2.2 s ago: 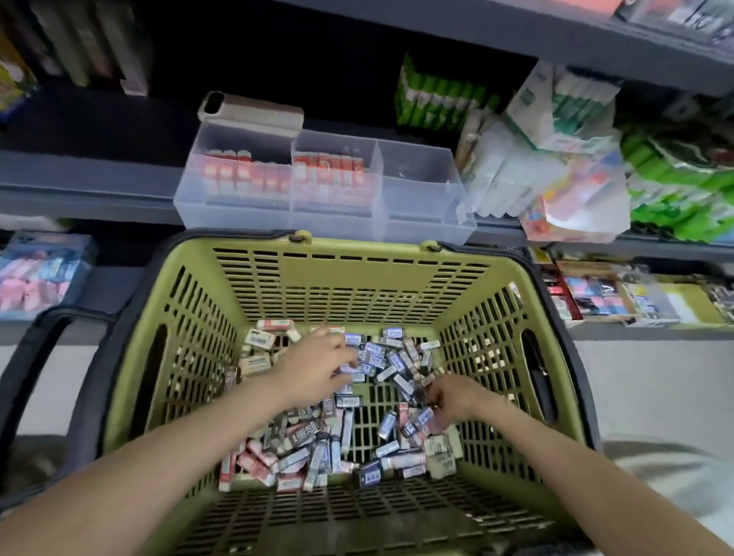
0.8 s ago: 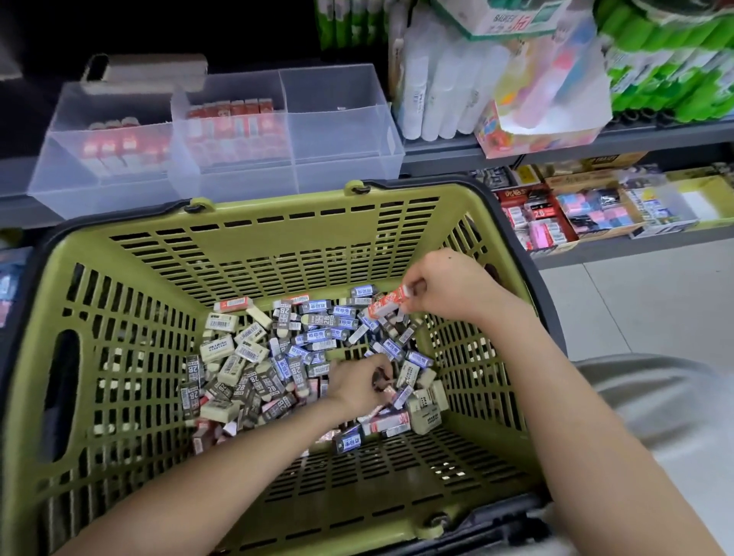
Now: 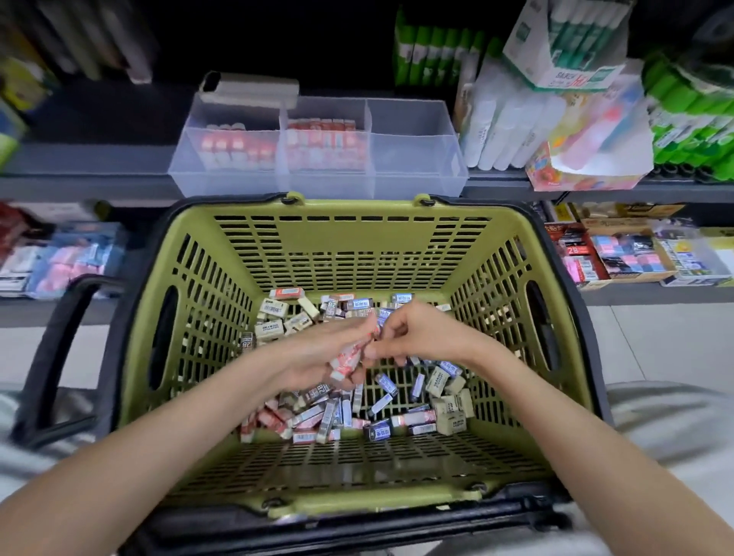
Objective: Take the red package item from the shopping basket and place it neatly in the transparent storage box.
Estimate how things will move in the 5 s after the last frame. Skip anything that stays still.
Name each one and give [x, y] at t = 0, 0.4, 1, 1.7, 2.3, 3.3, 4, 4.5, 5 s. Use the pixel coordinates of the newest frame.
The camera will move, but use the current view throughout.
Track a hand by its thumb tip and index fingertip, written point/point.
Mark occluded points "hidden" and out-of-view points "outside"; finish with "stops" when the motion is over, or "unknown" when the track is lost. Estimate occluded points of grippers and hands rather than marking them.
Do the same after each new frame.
red and white eraser: [350, 354] [288, 337] [277, 318] [263, 306] [265, 306] [280, 311] [252, 278] [169, 149] [210, 112]
bunch of red and white erasers: [343, 367] [297, 351] [270, 322] [256, 303] [258, 303] [264, 307] [237, 283] [145, 151] [184, 113]
red and white eraser: hidden hidden hidden hidden [356, 430] [346, 422] [324, 330] [259, 103] [333, 107]
left hand: [381, 320]/[387, 346] [308, 314]/[326, 310] [304, 296]/[302, 291] [285, 272]/[290, 271] [288, 279]/[292, 273] [289, 297]/[302, 276] [249, 245]/[264, 253] [138, 100]/[143, 112] [183, 66]/[193, 73]
right hand: [364, 351]/[384, 360] [403, 426]/[401, 412] [329, 329]/[329, 331] [333, 381]/[325, 361] [334, 392]/[332, 383] [348, 432]/[357, 413] [326, 338]/[323, 340] [255, 113]/[260, 125] [328, 116]/[341, 98]

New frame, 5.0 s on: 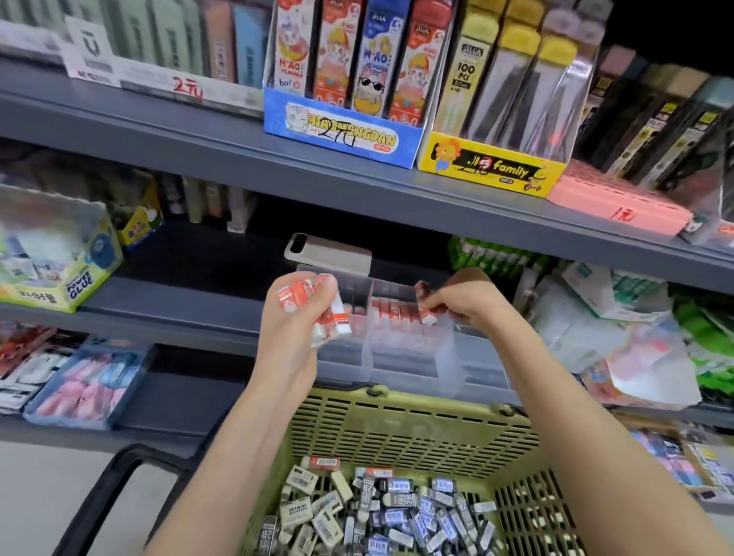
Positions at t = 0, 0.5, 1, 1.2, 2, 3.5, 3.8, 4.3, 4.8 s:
red and white eraser: [337, 313] [342, 318] [341, 317] [342, 317] [355, 313] hidden hidden hidden hidden
bunch of red and white erasers: [313, 310] [321, 314] [320, 315] [321, 314] [319, 316] [326, 324] [293, 312] [279, 310] [279, 309]
red and white eraser: [425, 304] [445, 318] [437, 317] hidden hidden hidden hidden hidden hidden
red eraser with rounded white tip: hidden hidden hidden hidden hidden [324, 326] [361, 289] [349, 304] [336, 307]
left hand: [334, 281]/[326, 273] [342, 291]/[329, 279] [340, 291]/[328, 277] [341, 292]/[329, 276] [340, 285]/[338, 285] [297, 274]/[338, 286] [255, 273]/[296, 279] [238, 269]/[278, 274] [241, 270]/[280, 274]
right hand: [415, 306]/[435, 300] [435, 312]/[455, 314] [425, 307]/[435, 306] [429, 316]/[433, 311] [363, 292]/[369, 286] [320, 323]/[313, 294] [370, 277]/[382, 274] [343, 280]/[346, 281] [355, 278]/[341, 283]

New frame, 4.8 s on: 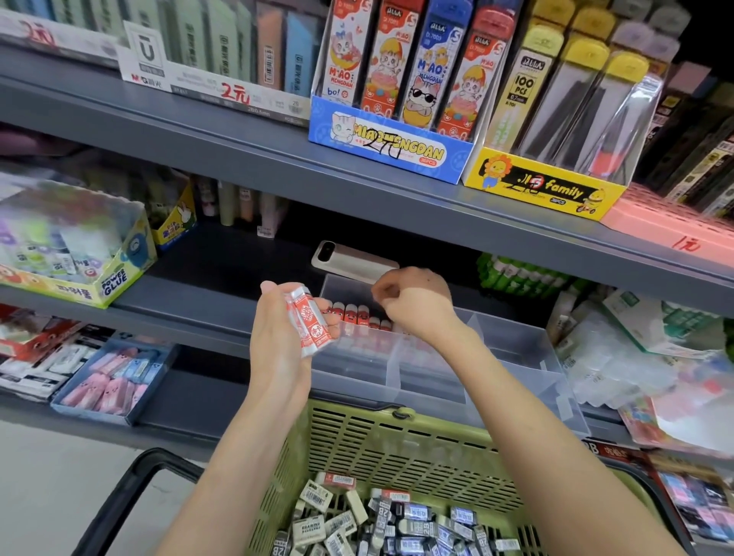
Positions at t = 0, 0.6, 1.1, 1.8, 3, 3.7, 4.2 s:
bunch of red and white erasers: [307, 320] [313, 320] [336, 336] hidden hidden hidden hidden
red and white eraser: hidden [317, 321] [345, 335] [415, 322] [415, 321] [415, 321] hidden
red and white eraser: hidden hidden [329, 338] [334, 336] [356, 332] [380, 328] [402, 328]
left hand: [272, 278]/[310, 284] [279, 277]/[315, 284] [314, 282]/[333, 279] [322, 284]/[352, 295] [363, 310]/[363, 302] [379, 318]/[374, 304] [395, 326]/[384, 316]
right hand: [384, 291]/[369, 296] [357, 313]/[355, 298] [334, 312]/[335, 321] [409, 311]/[416, 309] [447, 315]/[463, 324] [436, 330]/[436, 340] [428, 340]/[411, 329]

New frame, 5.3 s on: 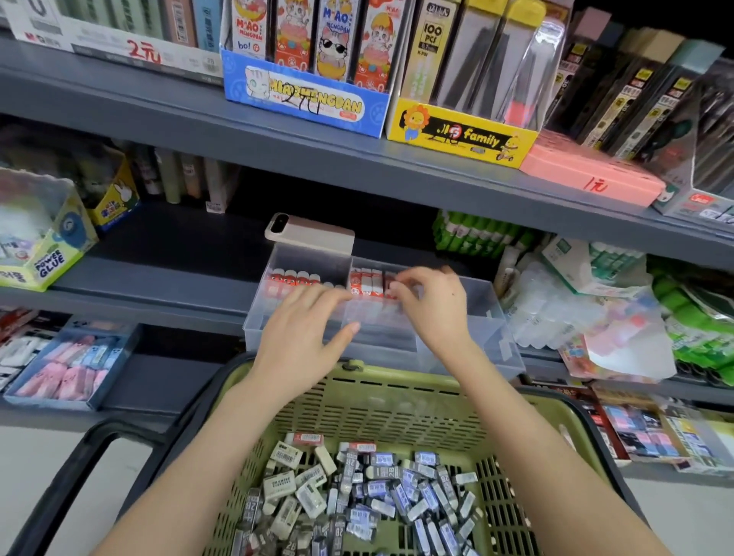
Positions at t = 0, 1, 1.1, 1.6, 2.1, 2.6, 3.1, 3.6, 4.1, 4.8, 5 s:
red eraser with barcode: [305, 438] hidden hidden [343, 452] [295, 482] [250, 453] [249, 453] [251, 462] [279, 487] [253, 435] [245, 434]
red eraser with rounded white tip: [359, 447] [365, 465] [367, 468] [386, 447] [282, 490] [238, 442] [238, 441] [240, 448] [265, 477] [249, 436] [245, 433]
red and white eraser: hidden hidden hidden hidden hidden outside outside outside [312, 490] [225, 499] [221, 496]
left hand: [354, 322]/[348, 296] [289, 467]/[312, 435] [286, 473]/[310, 439] [341, 448]/[342, 445] [304, 425]/[317, 448] [251, 392]/[279, 417] [253, 393]/[280, 416] [268, 402]/[284, 423] [305, 418]/[318, 440] [279, 413]/[282, 420] [275, 410]/[277, 415]
right hand: [396, 281]/[396, 280] [364, 463]/[370, 460] [365, 471]/[371, 467] [386, 457]/[384, 465] outside/[299, 510] outside [385, 549]/[369, 493] outside [303, 470]/[304, 473] outside outside

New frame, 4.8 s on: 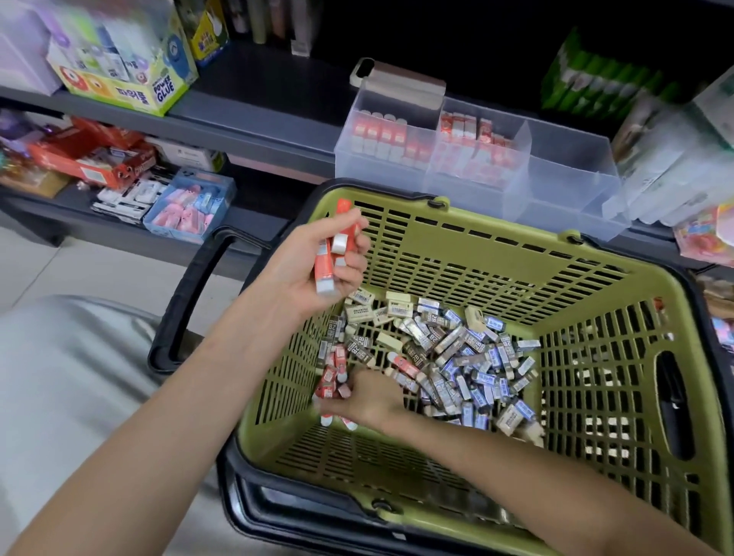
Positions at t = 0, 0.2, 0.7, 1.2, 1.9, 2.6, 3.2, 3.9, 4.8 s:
red eraser with rounded white tip: [341, 235] [337, 233] [339, 233] [370, 281] hidden hidden hidden hidden hidden
red and white eraser: [325, 266] [322, 265] [323, 266] [353, 295] [342, 288] [341, 207] [341, 106] [333, 104] [332, 108]
red eraser with rounded white tip: [345, 395] [333, 394] [367, 395] [405, 272] [380, 253] [370, 166] [372, 81] [357, 79] [417, 138]
red eraser with rounded white tip: [353, 406] [356, 405] [363, 401] [396, 285] [356, 262] [345, 179] [349, 90] [340, 92] [340, 95]
red eraser with rounded white tip: [405, 366] [405, 366] [405, 366] [405, 366] [397, 357] [454, 171] [424, 129] hidden hidden
left hand: [367, 218]/[369, 229] [364, 215]/[365, 225] [367, 218]/[366, 227] [409, 244]/[400, 260] [394, 240]/[383, 244] [374, 140]/[358, 149] [367, 38]/[349, 64] [353, 39]/[341, 56] [349, 38]/[342, 68]
right hand: [311, 404]/[346, 399] [313, 408]/[344, 387] [358, 402]/[368, 387] [379, 275]/[400, 265] [389, 359]/[406, 366] [470, 150]/[469, 147] [416, 107]/[416, 108] [344, 89]/[353, 90] [414, 115]/[410, 108]

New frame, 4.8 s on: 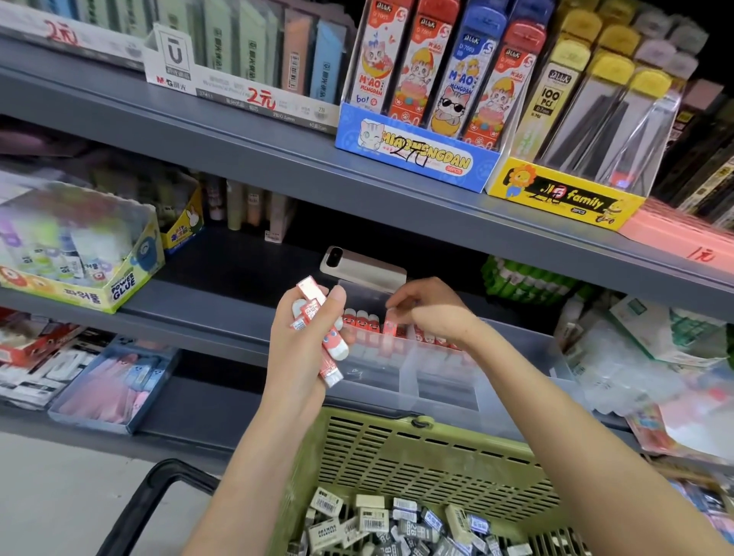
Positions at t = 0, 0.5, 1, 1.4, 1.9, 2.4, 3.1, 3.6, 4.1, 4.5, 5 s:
red and white eraser: [328, 368] [339, 388] [311, 364] [298, 370] [302, 370] [314, 365] [298, 354] [291, 348] [482, 325] [468, 334] hidden
red eraser with rounded white tip: [333, 340] [354, 354] [312, 336] [296, 343] [301, 342] [301, 325] [293, 318] [292, 318] [313, 314] [370, 346] [374, 346]
red eraser with rounded white tip: [312, 293] [353, 306] [379, 298] [366, 313] [338, 318] stops
red eraser with rounded white tip: hidden [332, 320] [279, 314] [255, 328] [261, 326] [292, 320] [352, 318] stops
left hand: [342, 290]/[330, 302] [387, 319]/[369, 302] [308, 283]/[306, 300] [282, 293]/[272, 312] [285, 290]/[279, 311] [269, 282]/[286, 294] [252, 286]/[294, 293] [277, 301]/[284, 291] [337, 291]/[333, 287] [413, 334]/[405, 323] [419, 336]/[409, 326]
right hand: [388, 315]/[383, 307] [356, 281]/[351, 289] [382, 281]/[385, 274] [352, 304]/[358, 312] [341, 318]/[344, 310] [303, 333]/[324, 363] [365, 308]/[358, 309] [295, 365]/[298, 365] [481, 311]/[481, 316] [464, 316]/[474, 315] [469, 323]/[470, 311]

